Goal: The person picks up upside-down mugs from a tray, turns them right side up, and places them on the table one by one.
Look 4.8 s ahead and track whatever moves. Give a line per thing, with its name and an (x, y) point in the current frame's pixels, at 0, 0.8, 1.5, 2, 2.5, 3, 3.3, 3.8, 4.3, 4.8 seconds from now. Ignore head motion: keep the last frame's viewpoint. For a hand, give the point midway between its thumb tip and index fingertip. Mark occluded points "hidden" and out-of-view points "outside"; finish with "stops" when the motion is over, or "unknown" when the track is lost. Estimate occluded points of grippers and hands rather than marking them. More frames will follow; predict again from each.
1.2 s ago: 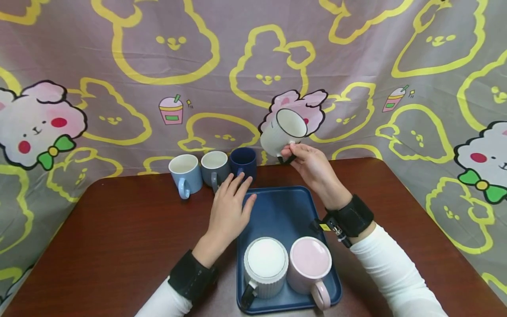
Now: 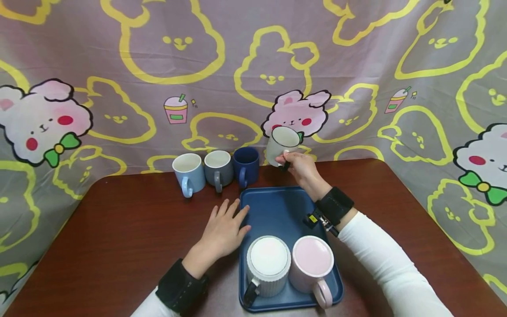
white ribbed mug with black handle: (282, 146) (278, 154) (275, 159) stops
right hand: (270, 153) (264, 160) (262, 165) (259, 166) (259, 167) (259, 167) (266, 165) (275, 163) (280, 170) (290, 177)

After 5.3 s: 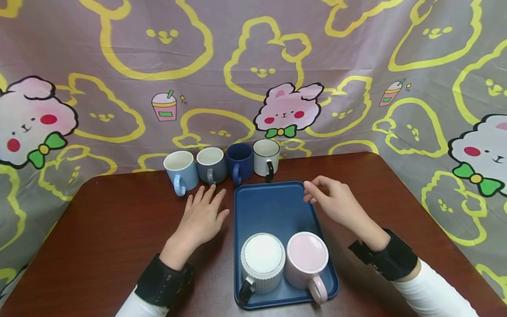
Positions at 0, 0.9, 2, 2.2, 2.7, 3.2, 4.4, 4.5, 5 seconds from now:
pink mug: (306, 261) (306, 261) (305, 261) (306, 259) (304, 253) (303, 250) (306, 226) (306, 221) (303, 209)
right hand: (292, 188) (310, 243) (310, 277) (311, 276) (307, 270) (306, 263) (309, 234) (309, 230) (307, 217)

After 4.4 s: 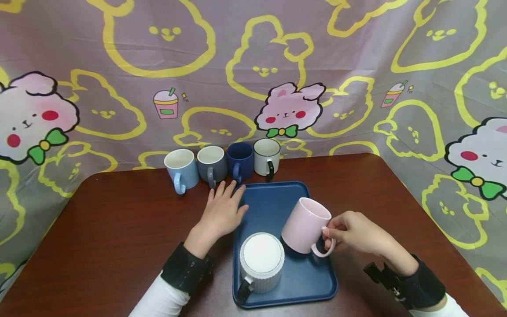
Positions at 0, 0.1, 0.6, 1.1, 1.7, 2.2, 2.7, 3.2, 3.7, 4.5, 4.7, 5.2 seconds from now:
pink mug: (306, 226) (306, 222) (303, 209) (298, 197) (290, 182) (287, 173) (282, 162) (280, 154) (277, 145) (283, 131) stops
right hand: (309, 234) (308, 230) (307, 218) (300, 206) (292, 192) (289, 184) (283, 176) (281, 169) (275, 163) (278, 154) stops

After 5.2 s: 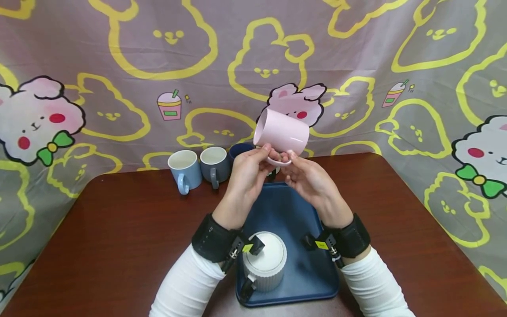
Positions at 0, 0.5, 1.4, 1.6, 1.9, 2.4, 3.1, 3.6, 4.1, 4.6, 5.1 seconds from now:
pink mug: (282, 132) (284, 130) (287, 127) (289, 130) (291, 134) (296, 141) (298, 149) (296, 156) stops
left hand: (261, 148) (266, 144) (274, 134) (277, 137) (281, 139) (286, 145) (288, 152) (287, 157) (286, 162) stops
right hand: (275, 156) (279, 153) (286, 166) (291, 169) (298, 172) (306, 179) (313, 179) (316, 184) (319, 186) (325, 189) (330, 190)

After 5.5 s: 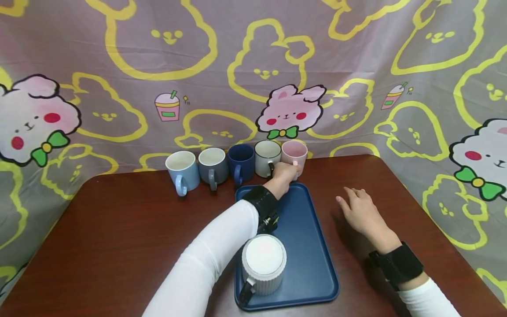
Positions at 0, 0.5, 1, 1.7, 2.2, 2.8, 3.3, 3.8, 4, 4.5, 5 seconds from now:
left hand: (286, 168) (283, 169) (275, 167) (256, 176) (245, 186) (240, 207) (235, 225) (233, 273) (235, 278) (235, 286) (238, 281)
right hand: (328, 192) (320, 190) (310, 187) (299, 184) (292, 185) (285, 184) (279, 184) (274, 183) (272, 184) (267, 183) (267, 183)

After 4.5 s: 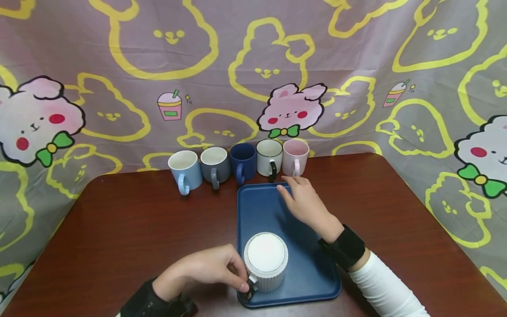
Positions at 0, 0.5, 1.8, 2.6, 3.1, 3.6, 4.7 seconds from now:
white ribbed mug with black handle: (265, 262) (270, 258) (261, 231) (253, 190) (250, 170) (252, 157) (260, 144)
left hand: (237, 283) (240, 279) (236, 243) (232, 207) (233, 187) (237, 177) (247, 164)
right hand: (269, 182) (269, 182) (272, 176) (268, 171) (266, 177) (260, 184) (254, 169)

